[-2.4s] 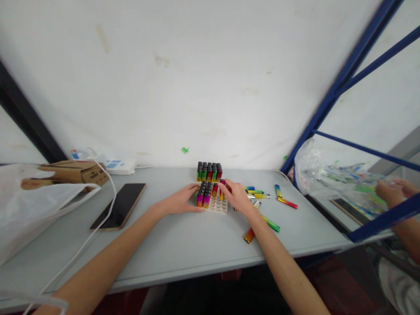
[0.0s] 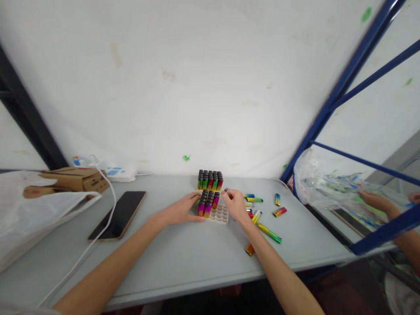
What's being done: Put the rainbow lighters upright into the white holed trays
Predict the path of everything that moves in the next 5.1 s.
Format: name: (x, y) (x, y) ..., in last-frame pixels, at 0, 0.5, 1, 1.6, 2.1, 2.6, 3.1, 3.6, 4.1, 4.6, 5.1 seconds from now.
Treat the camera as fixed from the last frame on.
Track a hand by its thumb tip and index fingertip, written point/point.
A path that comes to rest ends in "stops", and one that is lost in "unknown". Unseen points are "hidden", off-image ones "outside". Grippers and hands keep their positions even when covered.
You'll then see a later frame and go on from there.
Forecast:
silver and gold lighter: (226, 192) (225, 194) (228, 192) (221, 204) (214, 200) (214, 204) (214, 204) (214, 204) (214, 204) hidden hidden
purple and gold lighter: (251, 248) (251, 248) (251, 248) (251, 248) (251, 248) (253, 242) (246, 196) (234, 192) (227, 196) (214, 208) (214, 206)
right hand: (219, 186)/(229, 199) (217, 191)/(227, 202) (221, 190)/(227, 200) (213, 206)/(221, 213) (211, 207)/(221, 210) (253, 243)/(248, 233) (245, 187)/(241, 194) (226, 184)/(229, 196) (223, 189)/(224, 198) (211, 206)/(221, 214) (211, 210)/(216, 213)

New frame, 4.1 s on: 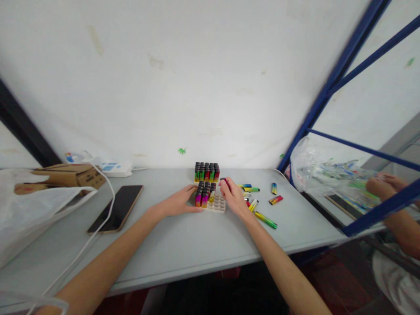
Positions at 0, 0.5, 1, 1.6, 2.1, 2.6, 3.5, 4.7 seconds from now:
purple and gold lighter: (224, 186) (212, 199) (213, 197) (211, 197) (211, 197) (211, 197) (211, 197) hidden
blue and gold lighter: (274, 188) (274, 188) (274, 188) (274, 188) (274, 188) (266, 188) (230, 191) (214, 198)
right hand: (220, 180)/(221, 189) (209, 197)/(219, 204) (209, 200)/(215, 203) (270, 185)/(266, 182) (272, 195)/(270, 193) (263, 190)/(262, 190) (220, 185)/(229, 200) (205, 204)/(214, 204)

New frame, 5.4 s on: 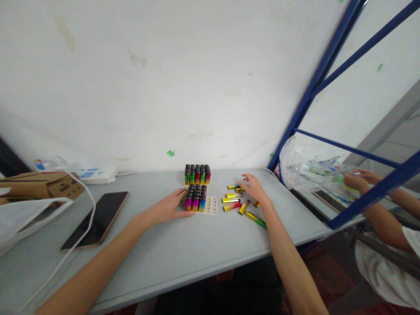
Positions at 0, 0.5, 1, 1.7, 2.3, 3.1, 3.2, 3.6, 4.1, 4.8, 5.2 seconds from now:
green and gold lighter: (240, 189) (242, 189) (246, 172) (222, 185) (219, 188) (211, 191) stops
right hand: (240, 181)/(240, 176) (245, 191)/(242, 185) (245, 173)/(247, 165) (220, 175)/(221, 189) (218, 178)/(214, 188) (209, 193)/(207, 189) (207, 196)/(206, 192) (235, 183)/(234, 183) (252, 191)/(249, 188) (266, 196)/(262, 192) (248, 187)/(243, 182)

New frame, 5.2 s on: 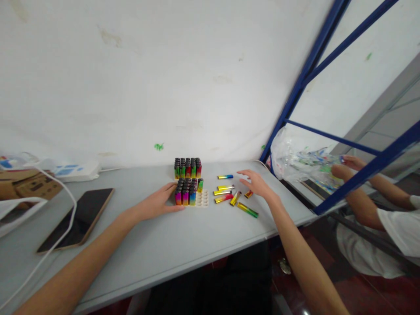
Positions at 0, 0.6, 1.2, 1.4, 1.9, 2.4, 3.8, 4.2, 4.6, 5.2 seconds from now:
blue and gold lighter: (225, 177) (223, 167) (217, 180) (216, 182) (209, 188) (201, 189) stops
green and gold lighter: (248, 210) (248, 210) (248, 210) (248, 210) (248, 210) (248, 210) (248, 210) (248, 210) (248, 210) (243, 197)
right hand: (240, 180)/(235, 176) (222, 161)/(221, 163) (207, 173)/(214, 187) (206, 177)/(215, 188) (204, 180)/(211, 189) (196, 190)/(202, 192) (235, 196)/(232, 193) (230, 193)/(228, 192) (254, 198)/(253, 197) (241, 200)/(243, 197)

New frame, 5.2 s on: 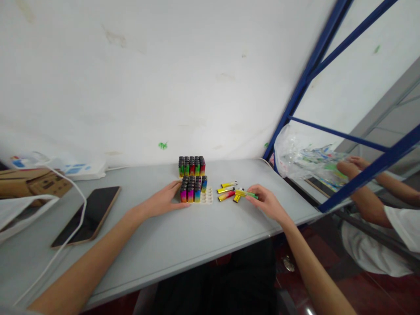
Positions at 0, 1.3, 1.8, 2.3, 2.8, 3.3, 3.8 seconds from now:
green and gold lighter: (247, 194) (220, 181) (214, 180) (208, 188) stops
red and gold lighter: (254, 190) (254, 190) (254, 190) (254, 190) (255, 186) (256, 183) (223, 175)
right hand: (245, 197)/(247, 195) (211, 177)/(219, 187) (210, 178)/(214, 186) (204, 190)/(209, 194) (239, 176)/(238, 178) (251, 182)/(251, 178) (216, 170)/(220, 181)

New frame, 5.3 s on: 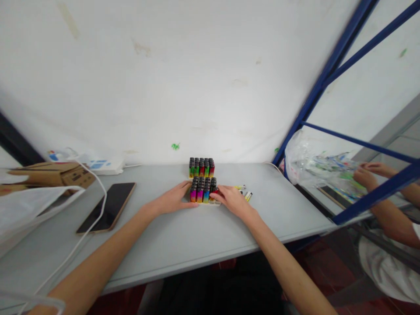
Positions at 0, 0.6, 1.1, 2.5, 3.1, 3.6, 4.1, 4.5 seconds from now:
red and gold lighter: (234, 199) (234, 199) (231, 200) (229, 187) (216, 194) (213, 197) stops
silver and gold lighter: (248, 197) (248, 197) (248, 197) (248, 197) (248, 197) (248, 197) (250, 197) (242, 186)
right hand: (209, 195)/(216, 199) (251, 184)/(251, 186) (231, 202)/(234, 199) (230, 175)/(225, 193) (213, 193)/(218, 198) (245, 184)/(248, 180) (248, 193)/(252, 189) (238, 178)/(239, 185)

